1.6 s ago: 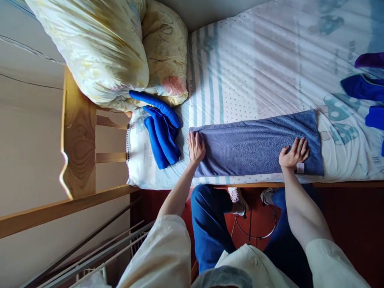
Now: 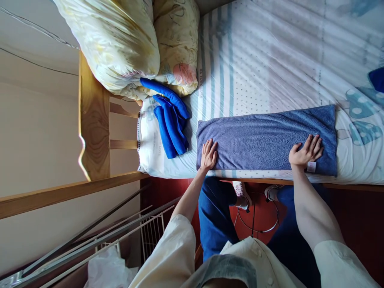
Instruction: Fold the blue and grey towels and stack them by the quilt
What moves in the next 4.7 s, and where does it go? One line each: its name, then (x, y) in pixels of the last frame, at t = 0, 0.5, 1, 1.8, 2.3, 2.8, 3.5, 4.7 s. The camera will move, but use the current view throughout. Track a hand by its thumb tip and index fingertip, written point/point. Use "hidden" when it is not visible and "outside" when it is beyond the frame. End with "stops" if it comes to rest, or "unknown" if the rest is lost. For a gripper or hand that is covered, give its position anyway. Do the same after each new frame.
grey-blue towel: (266, 142) (265, 143) (264, 142) (248, 144) stops
left hand: (214, 150)/(215, 141) (200, 121)/(203, 122) (201, 123)/(202, 118) (247, 151)/(246, 141) stops
right hand: (298, 144)/(307, 134) (298, 144)/(307, 134) (298, 144)/(307, 134) (300, 144)/(308, 134) (305, 143)/(309, 134) (285, 113)/(283, 112) (311, 104)/(308, 105) (248, 111)/(246, 112)

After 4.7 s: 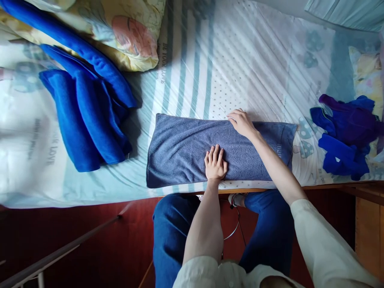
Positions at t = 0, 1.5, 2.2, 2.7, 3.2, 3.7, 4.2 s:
grey-blue towel: (221, 150) (227, 150) stops
left hand: (224, 160)/(223, 148) (225, 160)/(223, 151) (223, 159)/(223, 148) (223, 159)/(223, 148) (224, 160)/(222, 147) (224, 194)/(224, 178) (237, 193)/(238, 186)
right hand: (228, 117)/(224, 118) (177, 118)/(180, 115) (165, 141)/(157, 130) (157, 194)/(148, 196) (254, 162)/(252, 149) (281, 181)/(280, 172) (251, 183)/(243, 179)

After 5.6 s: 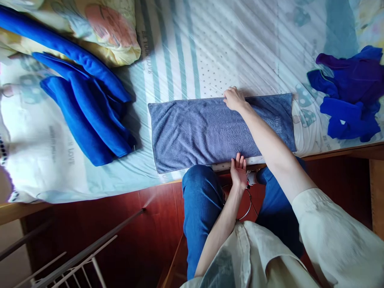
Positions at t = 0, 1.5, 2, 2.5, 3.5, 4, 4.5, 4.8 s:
grey-blue towel: (226, 130) (285, 272) hidden hidden (251, 127) (227, 127) (227, 127) (226, 130)
right hand: (219, 99)/(222, 97) outside unknown

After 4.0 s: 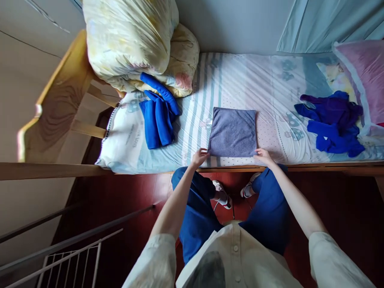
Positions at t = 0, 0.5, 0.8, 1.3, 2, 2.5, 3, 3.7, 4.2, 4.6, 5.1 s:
grey-blue towel: (233, 133) (234, 133) (233, 135) (233, 138) (232, 142) (232, 143) (232, 141) stops
left hand: (212, 150)/(207, 149) (209, 152)/(207, 150) (210, 156)/(208, 152) (208, 160)/(206, 155) (212, 151)/(208, 148) unknown
right hand: (252, 154)/(255, 150) (257, 153)/(260, 150) (255, 158)/(258, 152) (255, 160)/(258, 153) (252, 153)/(256, 147) (248, 133)/(248, 127) (249, 120)/(249, 119) (250, 117)/(250, 112) (239, 124)/(240, 118) (240, 126)/(241, 119) (241, 142)/(242, 135)

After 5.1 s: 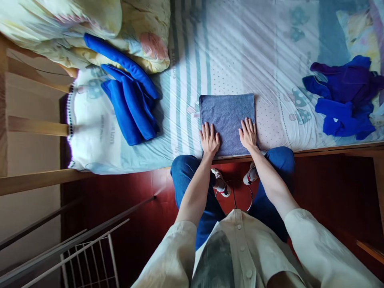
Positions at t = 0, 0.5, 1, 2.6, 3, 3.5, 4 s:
left hand: (217, 133)/(212, 123) (208, 153)/(204, 144) (205, 153)/(203, 156) (204, 157)/(203, 152) (204, 149)/(202, 149) (204, 151)/(203, 152) (205, 154)/(205, 156)
right hand: (239, 129)/(240, 120) (254, 145)/(254, 137) (258, 149)/(258, 148) (255, 152)/(256, 149) (255, 144)/(256, 144) (256, 144)/(256, 146) (254, 144)/(256, 148)

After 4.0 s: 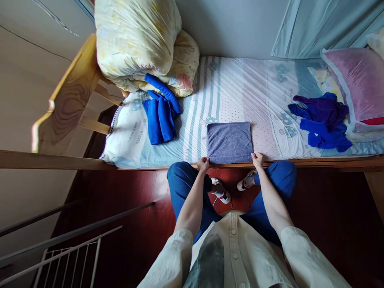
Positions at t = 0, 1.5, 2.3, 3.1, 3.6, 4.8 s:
left hand: (208, 158)/(208, 160) (210, 163)/(216, 156) (210, 150)/(209, 150) (206, 154)/(207, 155) stops
right hand: (250, 152)/(252, 156) (252, 159)/(248, 152) (250, 148)/(250, 146) (249, 150)/(250, 152) stops

